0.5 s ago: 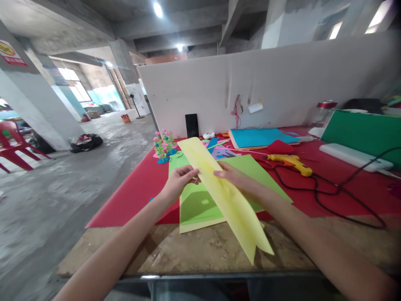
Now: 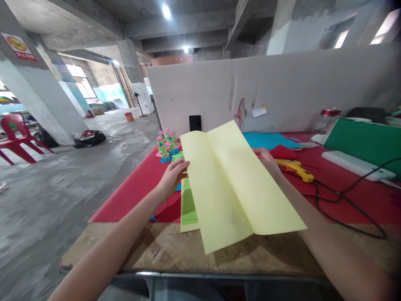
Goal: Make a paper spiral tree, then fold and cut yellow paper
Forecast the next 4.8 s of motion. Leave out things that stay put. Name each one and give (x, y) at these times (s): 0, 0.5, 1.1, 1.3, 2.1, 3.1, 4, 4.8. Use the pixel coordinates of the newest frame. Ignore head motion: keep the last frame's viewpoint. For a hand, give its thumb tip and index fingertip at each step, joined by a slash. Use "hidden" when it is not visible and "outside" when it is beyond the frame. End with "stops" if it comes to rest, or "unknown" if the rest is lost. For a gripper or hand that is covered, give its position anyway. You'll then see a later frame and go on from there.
yellow paper sheet: (229, 184) (215, 199) (216, 191) (212, 182) (241, 135) (217, 169) (225, 161) (221, 142)
left hand: (189, 162)/(190, 165) (189, 162)/(194, 159) (188, 163)/(186, 158) (188, 160)/(202, 159) (226, 160)/(237, 131) (239, 160)/(245, 134) (238, 155)/(247, 146) (214, 123)/(210, 123)

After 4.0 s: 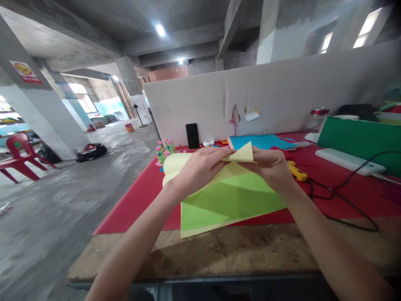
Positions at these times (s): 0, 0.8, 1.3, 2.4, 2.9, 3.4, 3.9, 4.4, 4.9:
yellow paper sheet: (216, 167) (208, 152) (203, 158) (209, 177) (221, 205) (184, 246) (184, 252) (187, 262) (191, 251)
left hand: (227, 161)/(236, 152) (201, 136)/(199, 135) (196, 137)/(194, 133) (194, 130)/(196, 136) (207, 154)/(206, 161) (210, 191)/(206, 194) (217, 200)/(210, 204) (219, 204)/(210, 208) (217, 200)/(209, 205)
right hand: (241, 164)/(236, 157) (233, 131)/(230, 129) (233, 135)/(229, 128) (240, 120)/(234, 123) (238, 145)/(238, 148) (230, 165)/(227, 165) (219, 192)/(220, 194) (230, 187)/(228, 189) (235, 187)/(238, 191)

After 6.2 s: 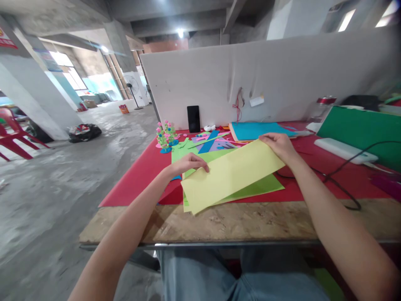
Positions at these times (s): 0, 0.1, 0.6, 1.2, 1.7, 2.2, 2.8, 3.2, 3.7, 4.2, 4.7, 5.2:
yellow paper sheet: (231, 174) (231, 172) (232, 185) (238, 181) (233, 182) (231, 183) (232, 184) (245, 177) (235, 184) (236, 185) (241, 178) (234, 185)
left hand: (208, 164)/(208, 172) (205, 163)/(205, 170) (213, 170)/(214, 178) (202, 154)/(204, 158) (215, 168)/(218, 170) (216, 169)/(218, 168) (219, 168)/(218, 169) (199, 159)/(200, 159) (218, 168)/(220, 169) (217, 168)/(218, 169) (208, 162)/(209, 163) (217, 169)/(220, 170)
right hand: (258, 138)/(257, 141) (262, 138)/(260, 141) (224, 165)/(220, 166) (227, 164)/(226, 166) (220, 167)/(218, 167) (221, 167)/(220, 168) (223, 167)/(223, 170) (233, 161)/(233, 163) (223, 167)/(224, 169) (223, 168)/(224, 170) (231, 161)/(231, 163) (223, 168)/(222, 169)

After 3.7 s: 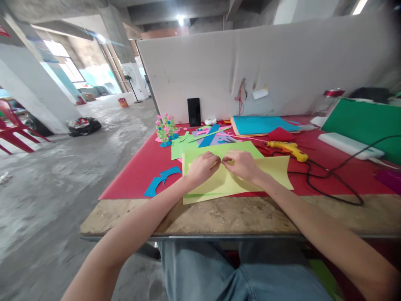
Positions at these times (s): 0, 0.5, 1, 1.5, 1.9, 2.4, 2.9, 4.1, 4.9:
yellow paper sheet: (236, 178) (237, 179) (242, 172) (235, 179) (241, 174) (249, 166) (242, 170) (235, 172) (218, 175)
left hand: (219, 163)/(220, 163) (217, 162)/(219, 163) (208, 156)/(209, 157) (218, 164)/(220, 164) (214, 159)/(217, 159) (202, 152)/(203, 153) (197, 146)/(198, 144) (211, 152)/(210, 154) (215, 157)/(216, 160)
right hand: (224, 161)/(225, 163) (224, 162)/(224, 164) (232, 155)/(232, 158) (223, 163)/(223, 163) (225, 158)/(227, 159) (234, 152)/(234, 153) (232, 153)/(231, 154) (230, 152)/(229, 154) (224, 158)/(224, 158)

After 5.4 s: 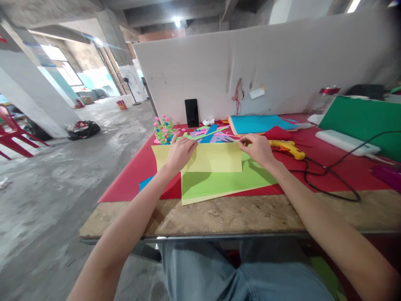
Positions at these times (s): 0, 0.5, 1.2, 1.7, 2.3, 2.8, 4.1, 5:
yellow paper sheet: (200, 158) (201, 146) (210, 141) (211, 141) (211, 142) (215, 148) (215, 166) (216, 166)
thin yellow paper strip: (231, 139) (243, 137) (251, 136) stops
left hand: (195, 143)/(197, 146) (187, 138)/(190, 138) (190, 136)/(192, 138) (191, 137)/(192, 138) (192, 138)/(194, 141) (200, 143)/(202, 144) (217, 154)/(216, 164) (216, 155)/(215, 164)
right hand: (241, 143)/(240, 144) (249, 139)/(247, 141) (242, 145)/(243, 149) (232, 153)/(231, 156) (223, 157)/(224, 165) (221, 158)/(226, 169) (214, 162)/(219, 168) (214, 162)/(219, 168)

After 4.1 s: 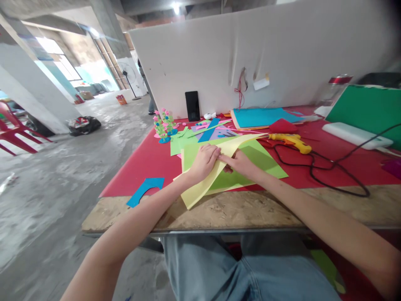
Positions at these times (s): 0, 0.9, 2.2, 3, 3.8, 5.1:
yellow paper sheet: (217, 161) (218, 161) (217, 155) (221, 156) (222, 153) (222, 150)
left hand: (219, 148)/(218, 159) (218, 149)/(217, 159) (206, 160)/(212, 163) (208, 168)/(210, 168) (216, 156)/(219, 156) (219, 152)/(216, 154)
right hand: (216, 157)/(221, 162) (216, 156)/(221, 162) (225, 158)/(225, 160) (234, 162)/(230, 161) (227, 160)/(228, 163) (226, 151)/(228, 160)

